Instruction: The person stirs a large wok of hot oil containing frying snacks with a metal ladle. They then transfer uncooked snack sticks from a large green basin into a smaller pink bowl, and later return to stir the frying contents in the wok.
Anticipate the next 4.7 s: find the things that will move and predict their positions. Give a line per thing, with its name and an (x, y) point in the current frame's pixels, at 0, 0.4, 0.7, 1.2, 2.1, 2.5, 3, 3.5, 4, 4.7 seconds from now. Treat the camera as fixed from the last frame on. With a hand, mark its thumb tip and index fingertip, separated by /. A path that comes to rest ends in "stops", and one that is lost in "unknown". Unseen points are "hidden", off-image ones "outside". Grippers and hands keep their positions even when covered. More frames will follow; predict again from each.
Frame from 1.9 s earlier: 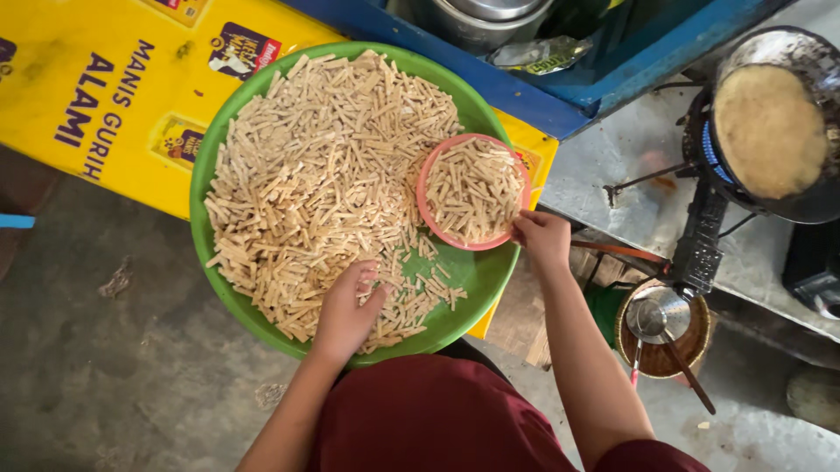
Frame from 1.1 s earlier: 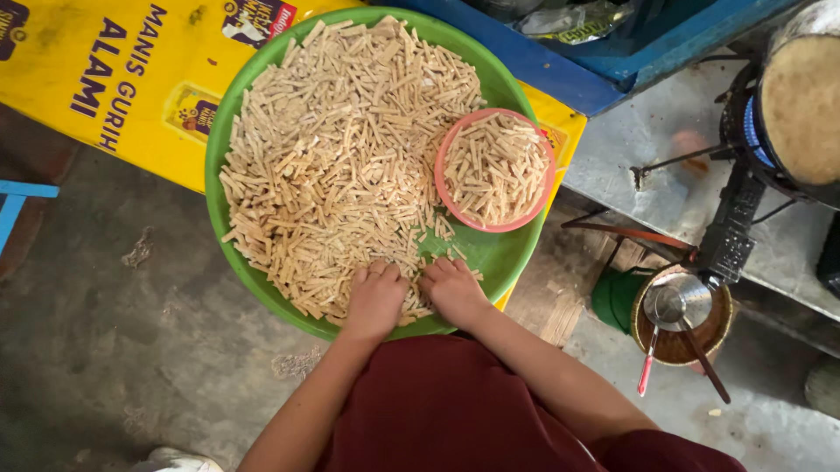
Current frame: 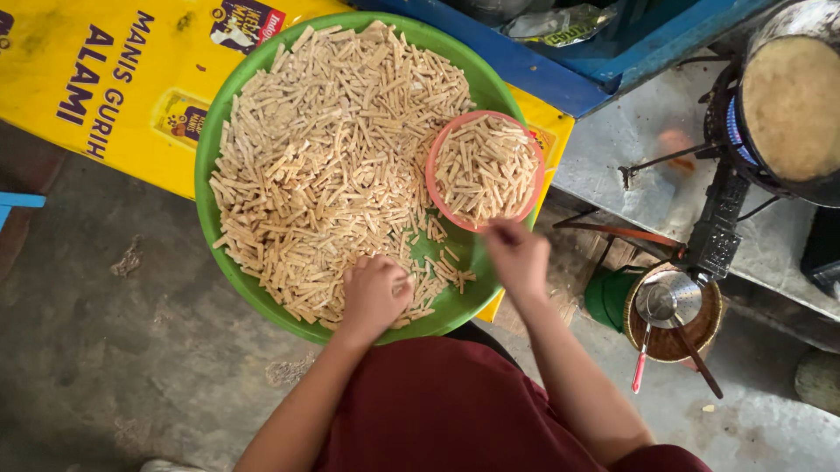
uncooked snack stick: hidden (413, 271) (419, 277) (510, 216) hidden hidden hidden hidden hidden hidden
left hand: (408, 287)/(406, 284) (422, 276)/(420, 267) (429, 280)/(421, 271) (419, 281)/(409, 260) (408, 283)/(403, 265) (393, 280)/(397, 267) (398, 277)/(401, 264) (397, 283)/(402, 264) (386, 283)/(388, 267) (373, 273)/(374, 263)
right hand: (489, 231)/(489, 222) (424, 270)/(420, 260) (428, 275)/(423, 270) (513, 220)/(512, 212) (512, 219)/(517, 196) (438, 279)/(442, 267) (436, 276)/(439, 278) (498, 153)/(500, 144) (484, 139)/(461, 134) (409, 264)/(412, 263)

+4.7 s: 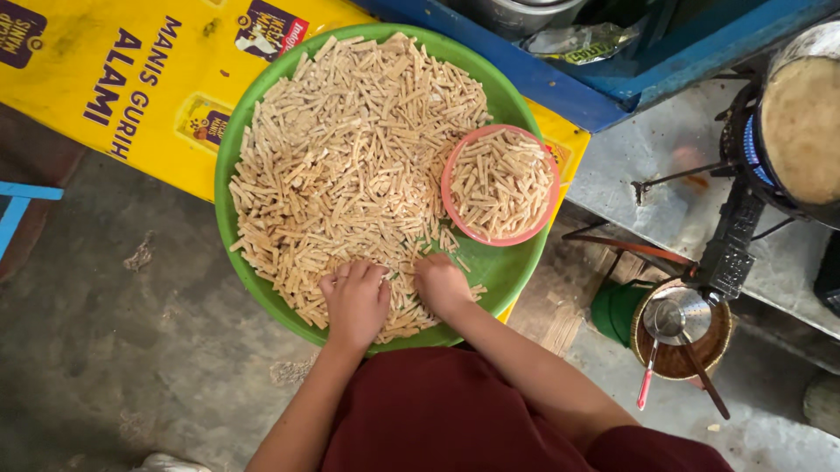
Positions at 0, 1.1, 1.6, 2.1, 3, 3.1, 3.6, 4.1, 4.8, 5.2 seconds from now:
right hand: (419, 275)/(422, 274) (538, 160)/(541, 150) (538, 157)/(538, 148) (539, 165)/(538, 150) (540, 153)/(527, 143) (540, 154)/(525, 144) (525, 146)/(524, 136) (519, 133)/(518, 127) (561, 146)/(533, 130) (542, 147)/(526, 135)

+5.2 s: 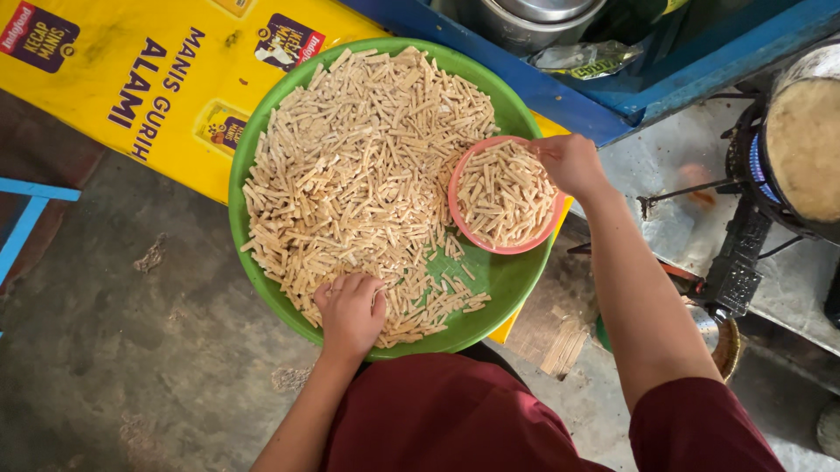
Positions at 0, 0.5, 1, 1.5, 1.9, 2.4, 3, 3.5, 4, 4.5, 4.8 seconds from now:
uncooked snack stick: hidden hidden hidden hidden hidden hidden (417, 261) (515, 189) hidden hidden hidden
left hand: (381, 293)/(380, 287) (379, 295)/(379, 286) (376, 296)/(375, 291) (365, 284)/(363, 274) (375, 280)/(367, 267) (370, 269)/(365, 267) (416, 261)/(415, 253) (376, 266)/(372, 254) (373, 273)/(374, 261) (403, 262)/(401, 261) (404, 265)/(405, 264)
right hand: (547, 157)/(531, 145) (542, 149)/(542, 142) (508, 145)/(501, 136) (454, 212)/(448, 214) (386, 277)/(381, 271) (496, 177)/(498, 171) (423, 271)/(421, 256) (510, 190)/(511, 185) (486, 254)/(484, 243) (448, 281)/(450, 268) (438, 283)/(437, 265)

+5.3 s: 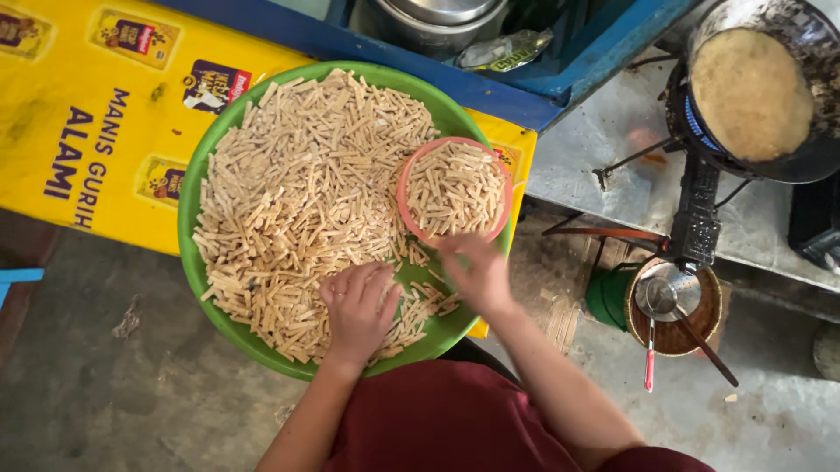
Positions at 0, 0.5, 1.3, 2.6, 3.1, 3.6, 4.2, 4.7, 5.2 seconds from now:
metal skimmer ladle with red handle: (654, 312) (654, 312) (654, 312) hidden (778, 131) (745, 130) (683, 126) (724, 104) (699, 140)
left hand: (396, 287)/(390, 269) (328, 294)/(325, 287) (457, 305)/(453, 291) (730, 306)/(738, 270) outside outside outside outside outside
right hand: (447, 254)/(444, 247) (482, 217)/(483, 204) (603, 329)/(607, 336) unknown

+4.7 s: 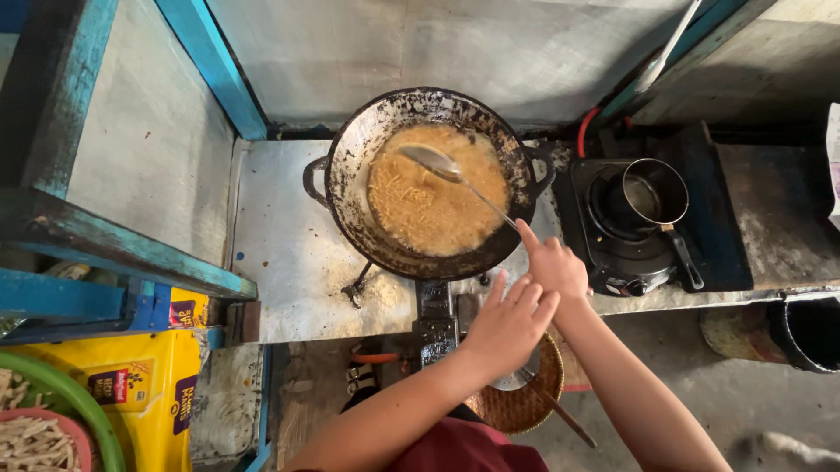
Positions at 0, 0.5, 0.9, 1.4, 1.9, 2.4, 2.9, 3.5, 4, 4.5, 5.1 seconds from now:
metal skimmer ladle with red handle: (444, 169) (442, 207) (469, 169) (506, 182) (478, 198) (454, 170) (467, 187) (506, 156) (476, 181) (463, 164) (438, 233)
left hand: (533, 322)/(553, 289) (534, 332)/(544, 314) (520, 289)/(547, 248) (532, 308)/(568, 259) (529, 312)/(562, 267) (538, 308)/(558, 278) (519, 324)/(547, 276) (525, 325)/(564, 274) (506, 324)/(534, 273) (518, 321)/(547, 280) (540, 322)/(556, 309)
right hand: (533, 267)/(520, 219) (530, 284)/(517, 240) (539, 231)/(533, 199) (558, 245)/(560, 229) (514, 262)/(520, 251) (526, 263)/(525, 216) (539, 255)/(529, 225) (565, 228)/(560, 204) (514, 249)/(514, 227) (534, 242)/(528, 212) (531, 301)/(519, 265)

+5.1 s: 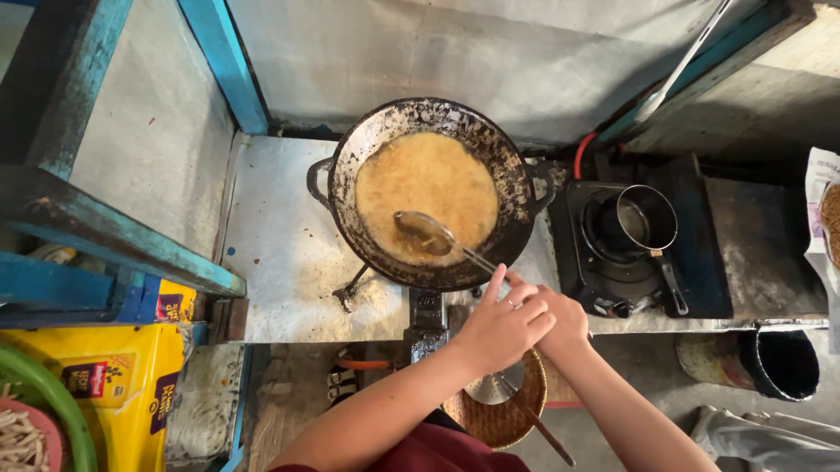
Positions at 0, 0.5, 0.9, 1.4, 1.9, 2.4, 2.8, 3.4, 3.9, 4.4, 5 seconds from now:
metal skimmer ladle with red handle: (433, 235) (471, 185) (429, 151) (439, 196) (464, 233) (457, 179) (474, 139) (419, 165) (448, 203) (466, 161) (489, 198)
left hand: (531, 328)/(546, 316) (509, 329)/(543, 298) (504, 326)/(518, 313) (522, 313)/(539, 289) (544, 328)/(562, 313) (523, 321)/(537, 310) (518, 322)/(536, 310) (496, 306)/(517, 266) (525, 305)/(552, 265) (507, 311)/(538, 259) (539, 329)/(581, 302)
right hand: (522, 307)/(511, 271) (548, 251)/(536, 222) (510, 212)/(498, 188) (525, 245)/(507, 220) (572, 286)/(548, 254) (549, 234)/(528, 211) (546, 212)/(534, 186) (499, 219)/(485, 194) (537, 262)/(526, 230) (543, 227)/(530, 205) (581, 266)/(558, 231)

